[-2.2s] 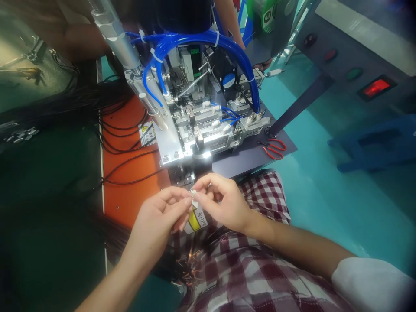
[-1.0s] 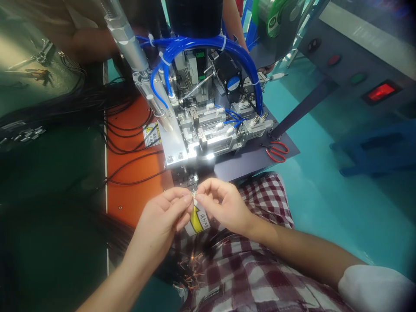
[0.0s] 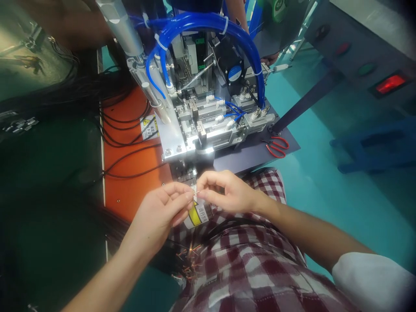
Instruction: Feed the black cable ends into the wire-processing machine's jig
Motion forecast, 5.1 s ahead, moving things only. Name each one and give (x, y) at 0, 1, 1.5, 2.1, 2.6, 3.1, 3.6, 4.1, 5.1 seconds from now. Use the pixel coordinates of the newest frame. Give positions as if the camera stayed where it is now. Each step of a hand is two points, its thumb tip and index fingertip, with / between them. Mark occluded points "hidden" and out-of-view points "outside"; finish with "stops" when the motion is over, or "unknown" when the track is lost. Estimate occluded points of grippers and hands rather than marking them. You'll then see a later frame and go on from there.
black cable with stripped wire ends: (194, 192) (193, 190) (197, 185) (192, 173) stops
left hand: (199, 192)/(194, 199) (197, 190)/(192, 194) (194, 189)/(196, 194) (182, 181)/(188, 177) (182, 183)/(192, 176) stops
right hand: (197, 196)/(201, 198) (195, 190)/(200, 200) (197, 185)/(206, 194) (195, 169)/(203, 176) (197, 169)/(203, 175) (197, 171)/(203, 176) (199, 168)/(202, 174) (198, 169)/(201, 173) (197, 173)/(201, 176)

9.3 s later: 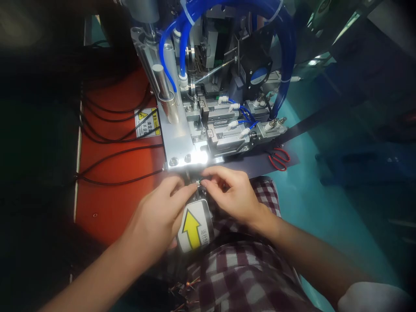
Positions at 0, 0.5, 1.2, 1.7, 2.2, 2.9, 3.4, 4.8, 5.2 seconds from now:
right hand: (205, 181)/(201, 179) (206, 183)/(205, 185) (208, 183)/(207, 189) (203, 180)/(204, 186) (202, 179)/(205, 185) (204, 179)/(206, 187) (198, 182)/(200, 187) (202, 179)/(205, 186) (201, 177)/(205, 185)

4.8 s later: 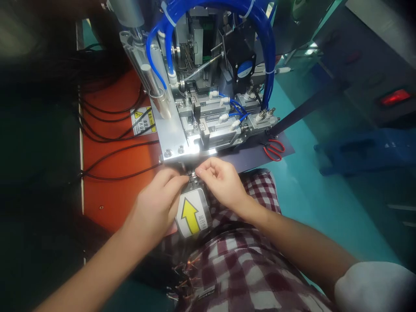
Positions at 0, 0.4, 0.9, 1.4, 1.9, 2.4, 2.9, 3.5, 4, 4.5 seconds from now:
black cable with stripped wire ends: (190, 177) (191, 177) (189, 175) (188, 178) (187, 178) (175, 182) (174, 182) (161, 184) (149, 159) (147, 161)
left hand: (178, 186)/(189, 182) (181, 185)/(188, 180) (175, 186)/(185, 181) (166, 186)/(184, 181) (165, 191)/(180, 179) (144, 209)/(156, 195) (129, 212)/(153, 189) (136, 198)/(156, 190) (139, 157)/(147, 161) (140, 162)/(143, 165)
right hand: (197, 170)/(201, 177) (196, 169)/(201, 176) (199, 167)/(204, 181) (198, 170)/(202, 178) (200, 165)/(201, 178) (199, 167)/(200, 178) (197, 170)/(203, 179) (222, 174)/(217, 183) (224, 198)/(226, 208) (205, 264)/(211, 267)

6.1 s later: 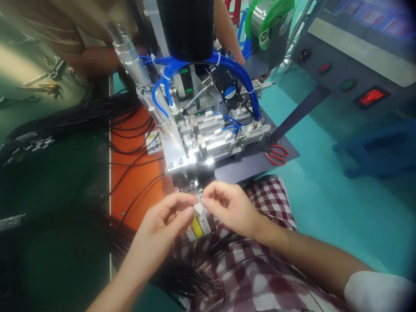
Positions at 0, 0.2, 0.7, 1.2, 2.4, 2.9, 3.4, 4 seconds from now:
black cable with stripped wire ends: (196, 200) (192, 204) (187, 202) (190, 209) (191, 209) (192, 210) (190, 209) (188, 206)
left hand: (195, 208)/(194, 204) (190, 205)/(191, 203) (184, 207)/(188, 191) (188, 210)/(191, 199) (193, 215)/(188, 218) (192, 215)/(186, 217) (187, 214)/(187, 216) (187, 214)/(185, 218)
right hand: (200, 202)/(203, 206) (203, 201)/(207, 205) (202, 198)/(205, 204) (196, 202)/(200, 209) (205, 196)/(195, 193) (196, 207)/(199, 210) (195, 211)/(200, 217) (200, 209)/(189, 202)

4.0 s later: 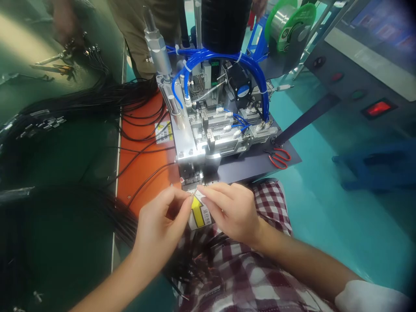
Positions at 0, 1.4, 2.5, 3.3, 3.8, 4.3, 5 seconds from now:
black cable with stripped wire ends: (194, 194) (196, 193) (195, 203) (195, 205) (195, 198) (191, 197) (189, 200)
left hand: (193, 201)/(190, 205) (193, 198)/(192, 198) (195, 203)/(202, 202) (188, 199)/(190, 198) (186, 187)/(188, 186) (174, 184)/(175, 180) (165, 180)/(167, 179)
right hand: (206, 198)/(196, 190) (200, 194)/(205, 197) (199, 209)/(204, 213) (202, 198)/(208, 204) (201, 194)/(210, 200) (199, 191)/(207, 197) (197, 192)/(206, 197)

